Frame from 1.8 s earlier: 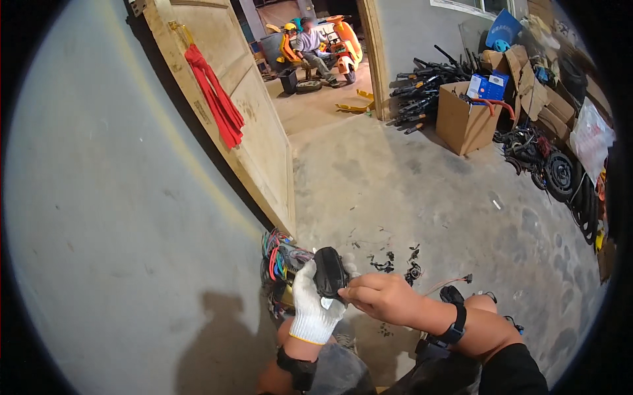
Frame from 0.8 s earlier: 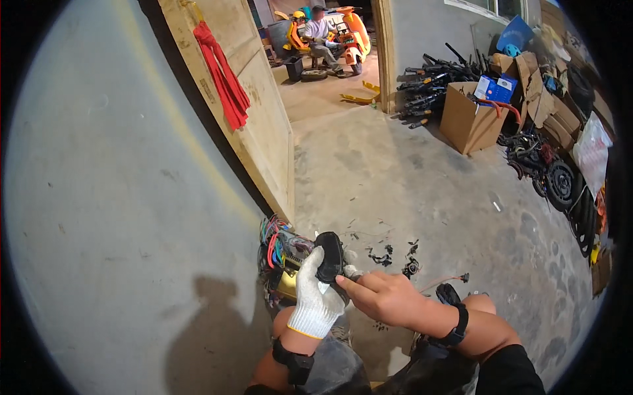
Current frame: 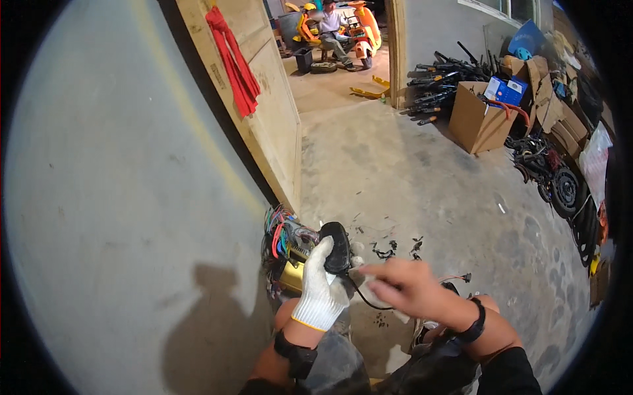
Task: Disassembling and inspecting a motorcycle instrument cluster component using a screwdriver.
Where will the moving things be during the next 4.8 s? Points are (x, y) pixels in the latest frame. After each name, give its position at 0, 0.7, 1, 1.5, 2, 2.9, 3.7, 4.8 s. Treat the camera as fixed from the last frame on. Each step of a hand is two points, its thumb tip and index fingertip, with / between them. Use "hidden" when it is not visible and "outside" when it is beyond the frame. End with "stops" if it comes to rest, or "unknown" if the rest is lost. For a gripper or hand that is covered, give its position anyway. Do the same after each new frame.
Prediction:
black and red screwdriver: hidden (419, 247) (404, 248) (429, 229) (416, 234) (404, 235) (409, 243) (405, 242)
left hand: (324, 239)/(342, 239) (338, 238)/(353, 241) (338, 238)/(355, 242) (338, 239)/(350, 240) (342, 240)/(351, 238) (342, 243)/(348, 244) (336, 242)/(343, 245) (332, 241)/(339, 243)
right hand: (376, 283)/(366, 260) (466, 195)/(454, 204) (431, 223)/(436, 196) (435, 225)/(474, 173) (423, 231)/(462, 177) (434, 231)/(433, 189) (439, 236)/(431, 193) (434, 229)/(426, 195)

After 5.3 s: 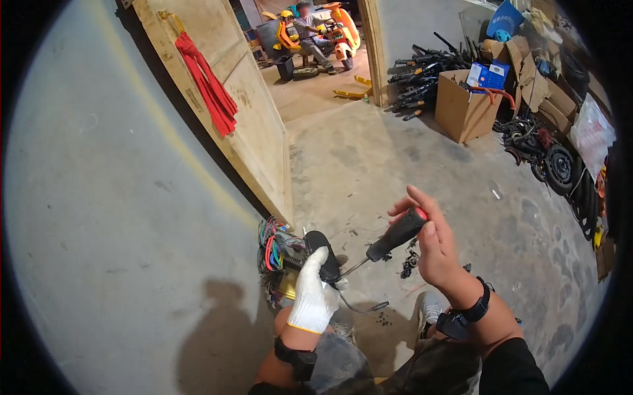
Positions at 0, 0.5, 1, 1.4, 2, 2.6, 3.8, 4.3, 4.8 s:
black oval instrument cluster with cable: (322, 256) (323, 256) (326, 255) (325, 255) (322, 255) (308, 252) (296, 253) (294, 255) (300, 254)
black and red screwdriver: (386, 244) (385, 243) (390, 248) (390, 252) (383, 249) (380, 256) (371, 260) stops
left hand: (322, 250)/(329, 251) (322, 250)/(329, 251) (324, 248)/(332, 249) (324, 248)/(333, 249) (324, 249)/(333, 249) (315, 249)/(318, 250) (300, 251)/(305, 251) stops
right hand: (412, 228)/(407, 192) (416, 230)/(405, 192) (419, 233)/(407, 199) (423, 237)/(414, 199) (417, 235)/(409, 195) (400, 242)/(406, 231) (390, 258)/(393, 241) (388, 259)/(393, 247) (391, 265)/(389, 246)

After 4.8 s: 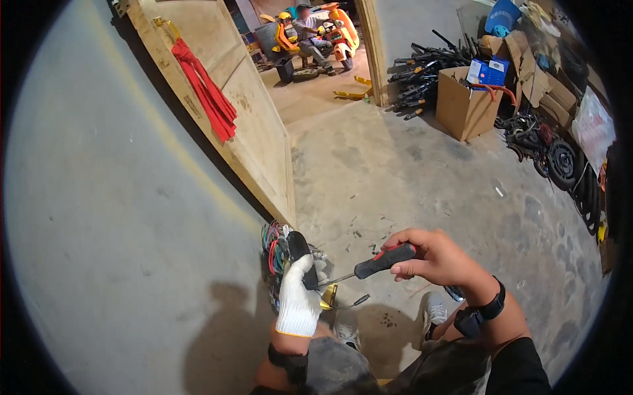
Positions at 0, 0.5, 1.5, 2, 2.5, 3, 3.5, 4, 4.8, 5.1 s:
black oval instrument cluster with cable: (302, 259) (294, 258) (291, 260) (290, 257) (291, 260) (284, 260) (283, 259) (284, 259) (286, 255) (290, 255)
black and red screwdriver: (371, 267) (368, 267) (367, 272) (368, 271) (376, 274) (365, 276) (364, 276) (368, 279) (368, 271) (368, 270)
left hand: (306, 257)/(308, 256) (299, 256)/(305, 254) (293, 257)/(301, 254) (291, 256)/(300, 253) (284, 255)/(303, 254) (280, 254)/(295, 253) (279, 254)/(291, 251) (280, 255)/(290, 251) (285, 252)/(293, 250) (290, 253)/(300, 254)
right hand: (393, 268)/(391, 249) (387, 272)/(391, 250) (388, 280)/(390, 243) (386, 274)/(395, 258) (397, 284)/(397, 259) (392, 286)/(390, 254) (390, 286)/(386, 262) (385, 285)/(391, 263) (387, 281)/(386, 257) (384, 273)/(390, 253)

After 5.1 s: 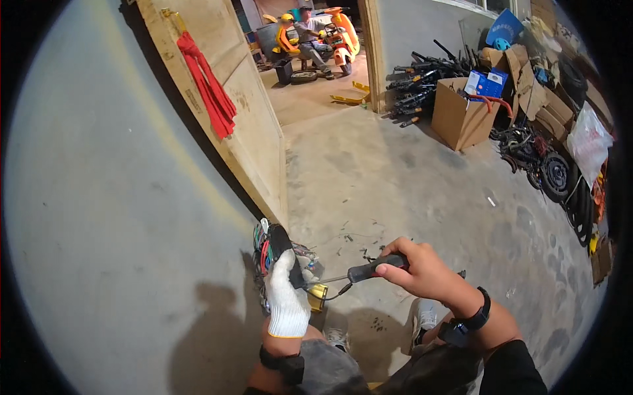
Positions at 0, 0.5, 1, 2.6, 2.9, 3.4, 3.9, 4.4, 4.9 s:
right hand: (378, 276)/(385, 256) (385, 283)/(386, 254) (382, 271)/(395, 257) (387, 288)/(383, 263) (388, 287)/(385, 264) (388, 291)/(388, 268) (388, 291)/(389, 270) (387, 292)/(385, 273) (385, 289)/(382, 266)

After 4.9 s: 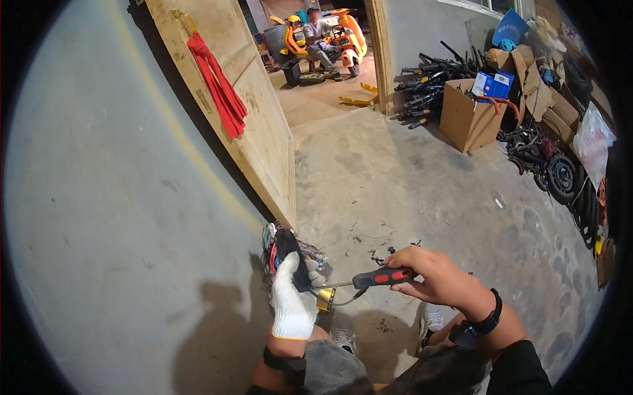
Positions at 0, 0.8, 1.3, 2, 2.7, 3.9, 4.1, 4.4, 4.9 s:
black oval instrument cluster with cable: (292, 259) (301, 259) (293, 258) (317, 259) (339, 260) (371, 248) (377, 244) (406, 223) (568, 211)
black and red screwdriver: (369, 279) (375, 281) (376, 277) (417, 253) (393, 330) (410, 291) (407, 293) (429, 283) (567, 278)
left hand: (292, 254)/(303, 257) (299, 254)/(310, 260) (292, 254)/(301, 253) (306, 253)/(327, 255) (323, 255)/(343, 266) (371, 264)/(375, 258) (365, 261)/(372, 257) (360, 262)/(369, 255) (379, 276)/(386, 270)
right hand: (395, 288)/(392, 265) (391, 285)/(403, 266) (393, 273)/(408, 270) (440, 239)/(447, 220) (353, 288)/(354, 295) (396, 246)/(402, 259) (416, 234)/(407, 250) (451, 208)/(437, 231) (585, 210)/(572, 212)

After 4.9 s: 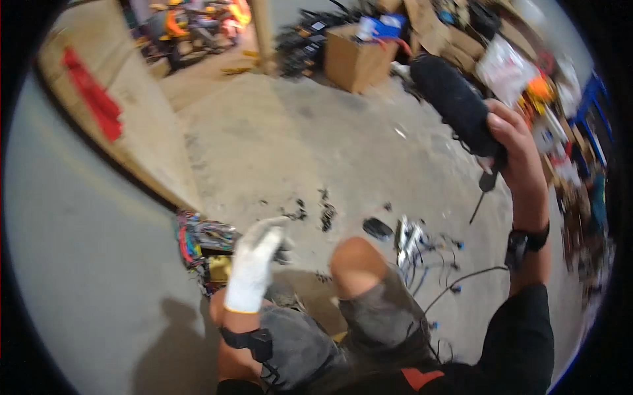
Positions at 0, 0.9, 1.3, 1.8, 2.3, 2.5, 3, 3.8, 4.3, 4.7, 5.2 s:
black oval instrument cluster with cable: (455, 104) (387, 214) (345, 181) (338, 193) stops
black and red screwdriver: (488, 181) (415, 245) (373, 209) (361, 222) (390, 228) (403, 231) (439, 238) (298, 222) (305, 217) hidden hidden
white instrument cluster with digital display: hidden hidden hidden hidden (408, 237) (419, 239) (426, 206) (264, 226) (263, 225) (248, 228) (253, 235)
left hand: (276, 230)/(283, 223) (269, 232)/(278, 224) (259, 232)/(267, 224) (244, 223)/(256, 220) (252, 216)/(262, 215) (261, 216)/(271, 214) (260, 222)/(267, 213) (254, 225)/(264, 217) (264, 220)/(267, 215) (215, 216)/(254, 206) (207, 215)/(245, 202)
right hand: (487, 110)/(472, 116) (399, 225)/(400, 225) (356, 189)/(359, 186) (350, 201)/(354, 199) (418, 229)/(426, 241) (411, 247)/(417, 255) (424, 216)/(427, 223) (278, 239)/(285, 241) (285, 232)/(284, 234) (379, 216)/(388, 196) (381, 242)/(387, 227)

